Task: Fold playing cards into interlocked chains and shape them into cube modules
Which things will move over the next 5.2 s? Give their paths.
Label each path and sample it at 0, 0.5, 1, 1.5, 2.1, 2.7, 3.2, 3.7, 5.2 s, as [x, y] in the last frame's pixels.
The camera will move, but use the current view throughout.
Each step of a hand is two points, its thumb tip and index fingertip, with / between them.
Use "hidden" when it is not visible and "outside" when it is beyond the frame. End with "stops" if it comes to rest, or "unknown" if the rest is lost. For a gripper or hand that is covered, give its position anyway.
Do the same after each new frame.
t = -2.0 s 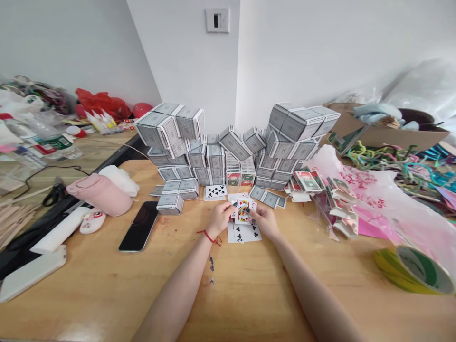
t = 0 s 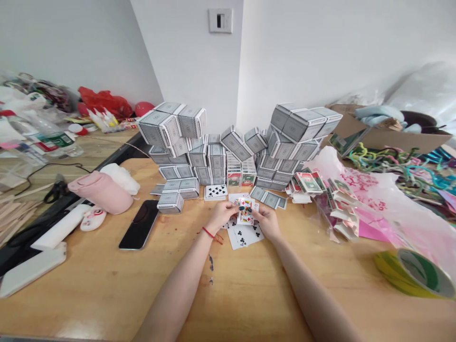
right hand: [251, 210]/[248, 214] [250, 210]/[247, 212] [248, 210]/[248, 216] [247, 210]/[251, 219] [250, 210]/[244, 207] [249, 209]/[246, 209] [252, 207]/[249, 204] [254, 206]/[251, 208] [257, 206]/[251, 208]

